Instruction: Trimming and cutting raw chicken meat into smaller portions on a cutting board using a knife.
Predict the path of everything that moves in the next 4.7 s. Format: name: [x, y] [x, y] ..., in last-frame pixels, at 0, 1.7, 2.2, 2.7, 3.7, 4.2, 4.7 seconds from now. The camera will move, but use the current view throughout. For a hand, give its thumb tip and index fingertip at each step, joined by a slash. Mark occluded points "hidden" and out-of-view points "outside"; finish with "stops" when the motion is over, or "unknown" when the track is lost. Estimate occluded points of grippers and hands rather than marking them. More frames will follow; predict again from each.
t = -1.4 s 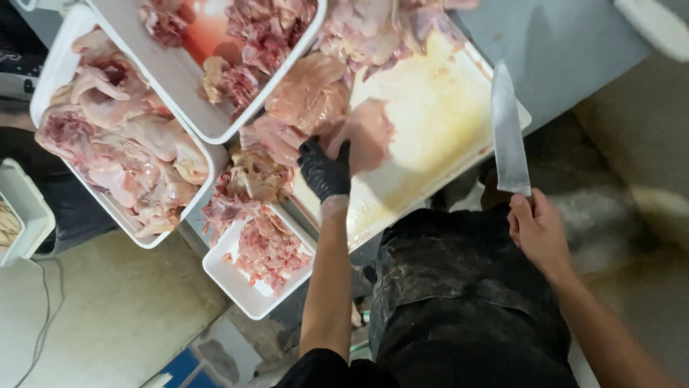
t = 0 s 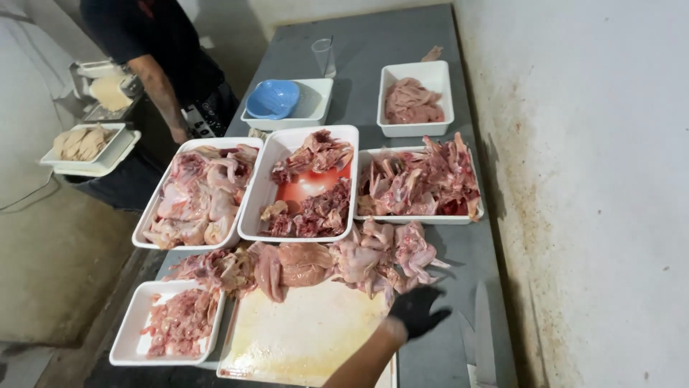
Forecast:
large knife with brown handle: hidden hidden hidden hidden [382, 337] [355, 342] [345, 366]
boneless chicken breast: [269, 272] [269, 272] [269, 272] [273, 268] [342, 329] [353, 323] [352, 325]
left hand: [448, 311]/[443, 291] outside [283, 290]/[272, 288] [269, 278]/[274, 278] [343, 313]/[341, 314] [343, 320]/[341, 318] [328, 313]/[329, 315]

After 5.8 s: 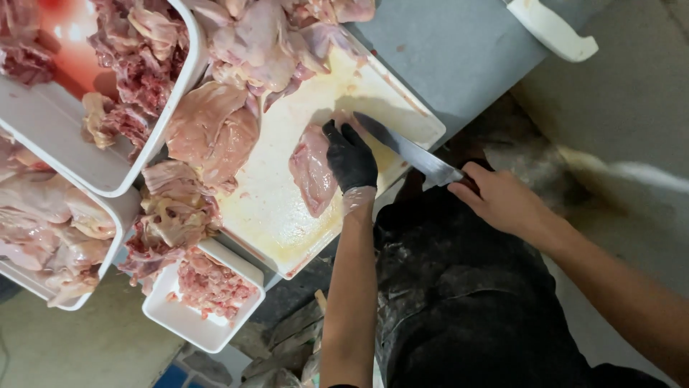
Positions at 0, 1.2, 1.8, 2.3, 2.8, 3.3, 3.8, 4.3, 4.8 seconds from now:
large knife with brown handle: [415, 154] [430, 118] [415, 153] [395, 144] [388, 145] [390, 150] [410, 170] [437, 177] [466, 120]
narrow chicken tenderloin: [344, 121] [339, 128] [349, 133] [346, 125] [343, 126] [350, 131] [353, 128] [350, 134] [313, 169]
left hand: [345, 126]/[331, 122] [382, 154]/[367, 124] [218, 271]/[215, 269] [357, 160]/[331, 144] [373, 131]/[334, 114] [375, 130]/[335, 114] [371, 133]/[335, 116] [356, 141]/[332, 120] [302, 180]/[280, 177]
right hand: [451, 183]/[465, 186] [464, 168]/[476, 175] [457, 192]/[475, 194] [430, 190]/[451, 192] [428, 182]/[443, 185] [417, 183]/[431, 183] [439, 193]/[444, 193] [486, 198]/[500, 195] [529, 143]/[554, 142]

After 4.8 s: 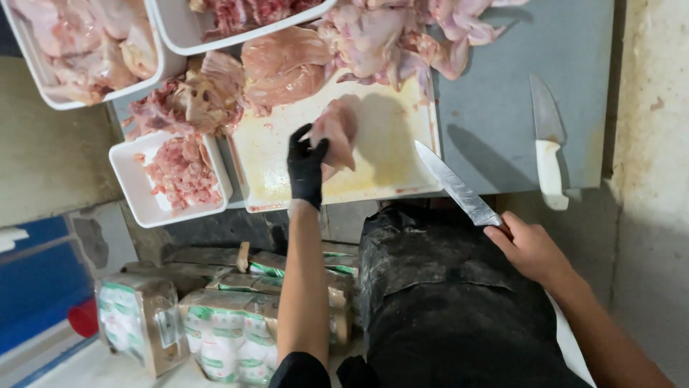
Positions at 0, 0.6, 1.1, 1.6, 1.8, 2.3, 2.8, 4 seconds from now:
large knife with brown handle: [461, 189] [464, 167] [448, 167] [429, 166] [432, 159] [402, 149] [421, 183] [401, 177]
boneless chicken breast: [340, 121] [340, 121] [342, 123] [338, 121] [338, 121] [353, 115] [384, 156] [400, 145]
narrow chicken tenderloin: [332, 142] [272, 117] stops
left hand: [324, 143]/[309, 129] [326, 180]/[325, 177] [347, 138]/[331, 129] [318, 191]/[314, 184] [321, 183]/[314, 164] [350, 126]/[351, 97] [396, 174]/[417, 150] [406, 171]/[428, 141]
right hand: [488, 231]/[502, 242] [507, 200]/[538, 215] unknown

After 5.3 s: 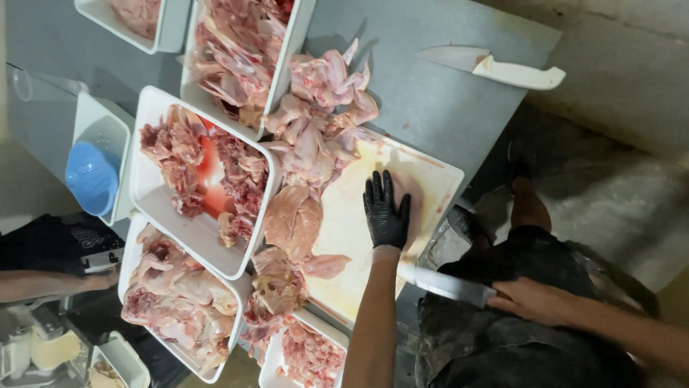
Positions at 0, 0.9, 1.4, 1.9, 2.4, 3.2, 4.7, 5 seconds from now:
large knife with brown handle: [450, 286] [390, 239] [445, 219] [448, 194] [452, 214] [450, 224] [441, 295] [432, 242]
boneless chicken breast: [399, 199] [383, 216] [383, 216] [410, 196] [410, 198] [411, 195] [406, 204] [406, 204]
thin chicken slice: hidden [354, 235] [315, 262] stops
thin chicken slice: hidden hidden hidden hidden hidden hidden [374, 184] [351, 226]
left hand: [407, 196]/[386, 173] [341, 240]/[330, 232] [368, 239]/[346, 221] [427, 216]/[419, 187] [432, 213]/[420, 184] [438, 211]/[425, 181] [366, 197]/[365, 192] [330, 219]/[319, 214]
right hand: [488, 303]/[502, 308] [417, 251]/[439, 258] [477, 246]/[500, 264] [478, 212]/[496, 235] [470, 227]/[484, 235] [467, 232]/[483, 242] [481, 304]/[498, 309] [472, 267]/[492, 281]

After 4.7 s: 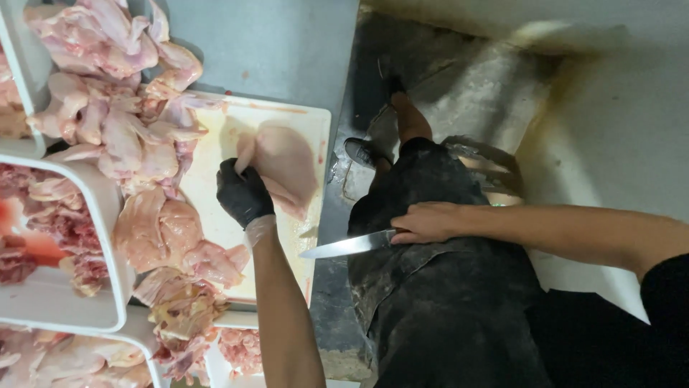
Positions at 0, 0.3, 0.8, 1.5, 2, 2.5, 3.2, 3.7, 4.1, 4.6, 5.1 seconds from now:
large knife with brown handle: [353, 245] [326, 197] [299, 221] [339, 135] [330, 134] [338, 152] [330, 163] [335, 179] [342, 190] [325, 196] [343, 217]
boneless chicken breast: [284, 165] [284, 165] [284, 165] [291, 155] [295, 157] [292, 155] [291, 152] [299, 155] [299, 158] [298, 161] [295, 163]
thin chicken slice: [247, 153] [242, 206] [240, 227] [213, 245] stops
left hand: [244, 171]/[240, 165] [214, 208]/[199, 208] [224, 243]/[206, 244] [312, 159]/[299, 132] [317, 162]/[298, 134] [318, 159]/[294, 133] [319, 157]/[293, 132] [329, 165]/[301, 136] [336, 168]/[302, 138] [331, 168]/[294, 139] [325, 165]/[281, 139]
right hand: [390, 238]/[406, 235] [371, 208]/[392, 215] [330, 228]/[350, 222] [375, 155]/[396, 169] [362, 150]/[384, 166] [356, 158]/[379, 169] [340, 166]/[353, 161] [341, 181]/[362, 184] [358, 191]/[381, 196] [328, 198]/[351, 198] [366, 218]/[388, 225]

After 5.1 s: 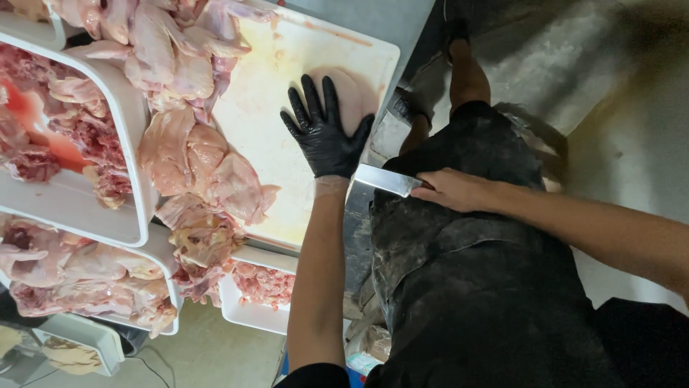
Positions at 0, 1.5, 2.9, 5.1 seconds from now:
large knife with brown handle: [382, 180] [369, 202] [413, 60] hidden
boneless chicken breast: [340, 110] [332, 130] [333, 146] outside
thin chicken slice: hidden [239, 220] [244, 174] hidden
left hand: [373, 117]/[328, 78] [222, 224]/[209, 223] [334, 138]/[327, 126] outside
right hand: [409, 186]/[431, 198] [415, 203]/[441, 201] [451, 114]/[463, 131] unknown

